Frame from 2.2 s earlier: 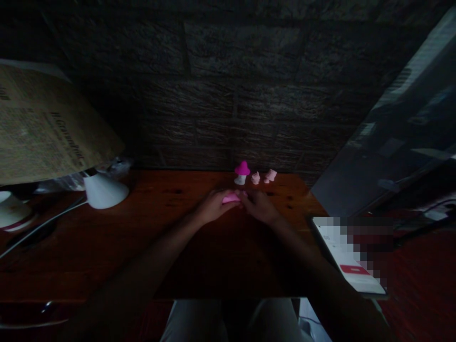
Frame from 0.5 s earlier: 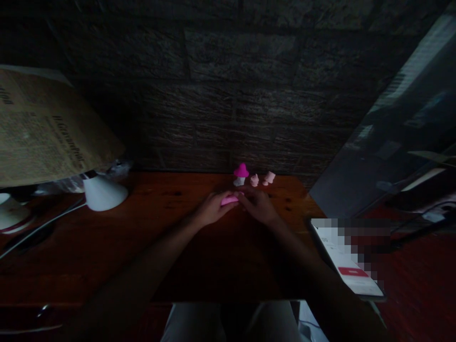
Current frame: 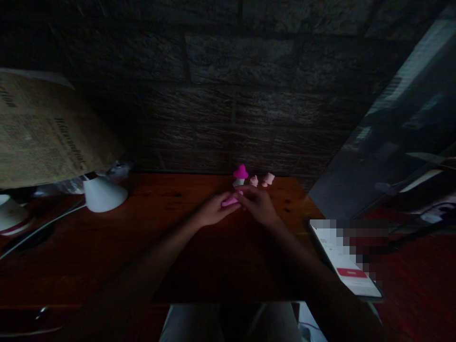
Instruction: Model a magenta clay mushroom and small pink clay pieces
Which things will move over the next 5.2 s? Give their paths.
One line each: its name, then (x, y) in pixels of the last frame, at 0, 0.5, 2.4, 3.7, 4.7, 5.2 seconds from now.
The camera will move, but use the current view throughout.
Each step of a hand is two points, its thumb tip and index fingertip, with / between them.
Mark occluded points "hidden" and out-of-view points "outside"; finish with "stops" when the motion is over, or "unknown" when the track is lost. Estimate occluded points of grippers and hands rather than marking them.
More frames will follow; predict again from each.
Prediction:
long piece of pink clay: (230, 201) (234, 203) (238, 199) (234, 203) (232, 212) (237, 202)
left hand: (239, 204)/(239, 201) (244, 210)/(244, 209) (244, 209)/(245, 209) (250, 223)/(239, 232) (251, 233)/(246, 244) (245, 211)/(247, 217)
right hand: (234, 194)/(233, 190) (235, 196)/(233, 190) (228, 206)/(223, 201) (226, 210)/(217, 203) (229, 217)/(215, 208) (236, 199)/(228, 194)

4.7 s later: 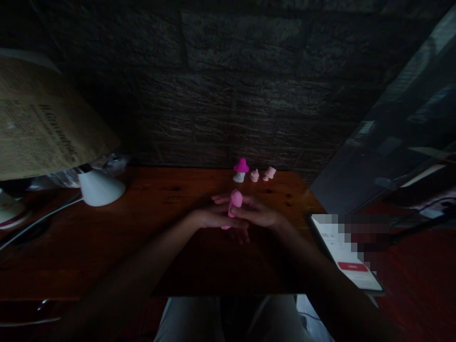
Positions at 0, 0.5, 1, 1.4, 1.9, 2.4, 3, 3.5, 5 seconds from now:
long piece of pink clay: (233, 206) (238, 196) (239, 197) (240, 196) (239, 197) (239, 199) (237, 197) stops
left hand: (253, 227)/(247, 238) (246, 205)/(249, 212) (244, 208)/(244, 208) (245, 206)/(246, 205) (244, 199)/(246, 210) (241, 197)/(246, 201) (237, 190)/(248, 197) (241, 199)/(243, 205) (246, 198)/(247, 202)
right hand: (230, 211)/(215, 202) (237, 193)/(229, 188) (238, 191)/(230, 190) (239, 188)/(232, 190) (238, 188)/(236, 193) (239, 189)/(230, 191) (244, 187)/(231, 186) (246, 184)/(237, 183) (237, 187)/(235, 179)

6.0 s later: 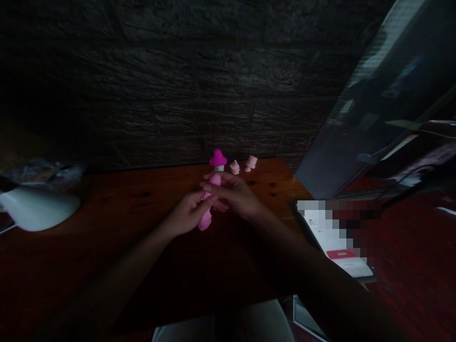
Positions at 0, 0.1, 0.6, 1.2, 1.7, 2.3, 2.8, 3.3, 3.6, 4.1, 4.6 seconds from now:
long piece of pink clay: (209, 200) (209, 201) (208, 197) (209, 196) (210, 194) (213, 194) (202, 207) (206, 207) (208, 211) (205, 205) (210, 210)
left hand: (220, 198)/(223, 211) (219, 198)/(222, 210) (217, 196)/(218, 205) (221, 198)/(220, 204) (218, 197)/(216, 212) (217, 197)/(221, 210) (217, 194)/(224, 195) (210, 182)/(221, 196) (210, 188)/(224, 196) (213, 185)/(219, 188) (218, 197)/(222, 195)
right hand: (205, 188)/(203, 180) (205, 187)/(204, 181) (208, 183)/(205, 182) (207, 182)/(205, 181) (208, 184)/(207, 179) (213, 189)/(211, 181) (212, 186)/(208, 181) (215, 183)/(211, 177) (214, 184)/(211, 179) (216, 173)/(210, 177) (212, 182)/(207, 179)

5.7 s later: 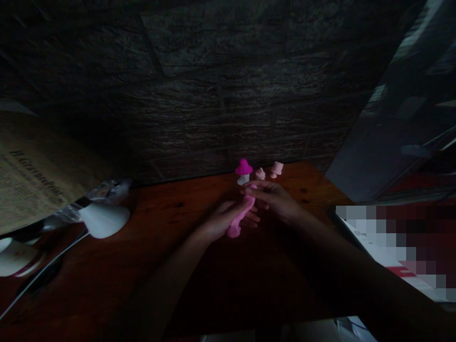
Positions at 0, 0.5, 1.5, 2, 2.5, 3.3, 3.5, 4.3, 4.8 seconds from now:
left hand: (252, 199)/(258, 211) (251, 201)/(256, 210) (253, 205)/(258, 206) (255, 202)/(262, 208) (247, 198)/(257, 208) (249, 200)/(257, 197) (246, 197)/(258, 200) (249, 197)/(255, 203) (248, 194)/(253, 204)
right hand: (245, 191)/(241, 189) (245, 192)/(242, 199) (243, 198)/(240, 192) (244, 195)/(240, 189) (249, 191)/(243, 184) (249, 192)/(242, 183) (249, 192)/(244, 188) (251, 187)/(245, 187) (249, 190)/(243, 184)

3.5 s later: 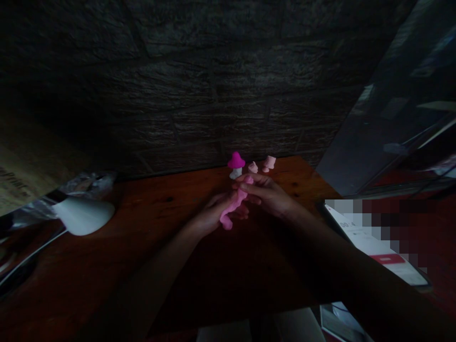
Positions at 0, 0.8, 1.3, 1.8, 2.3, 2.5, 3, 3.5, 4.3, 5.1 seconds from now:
right hand: (240, 186)/(235, 181) (242, 181)/(236, 181) (240, 184)/(234, 178) (243, 176)/(234, 183) (242, 177)/(234, 183) (242, 175)/(233, 183) (238, 182)/(233, 188) (237, 181)/(234, 189) (235, 181)/(231, 180) (234, 184)/(230, 182)

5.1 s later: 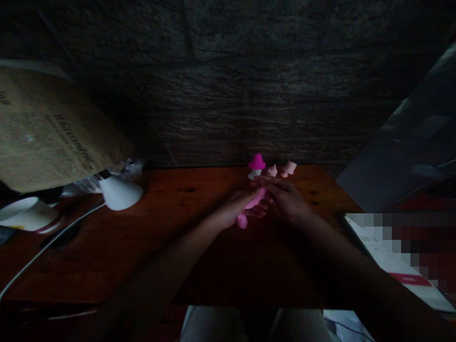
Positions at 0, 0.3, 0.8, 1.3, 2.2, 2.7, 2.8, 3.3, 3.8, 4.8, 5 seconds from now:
long piece of pink clay: (250, 204) (249, 207) (246, 204) (249, 207) (253, 213) (250, 214) (252, 215) (251, 216) (246, 204) (237, 201) (235, 200)
left hand: (262, 188)/(267, 202) (264, 190)/(265, 199) (262, 191)/(261, 195) (262, 187)/(267, 201) (261, 191)/(266, 198) (263, 193)/(267, 200) (264, 193)/(269, 202) (265, 200)/(267, 205) (257, 186)/(263, 194) (243, 173)/(246, 180) (239, 170)/(247, 178)
right hand: (259, 182)/(253, 181) (260, 179)/(253, 182) (258, 183)/(253, 180) (260, 184)/(255, 178) (257, 187)/(251, 185) (258, 187)/(251, 184) (257, 186)/(252, 184) (253, 189)/(254, 192) (256, 179)/(254, 191) (250, 185)/(241, 193) (248, 189)/(240, 189)

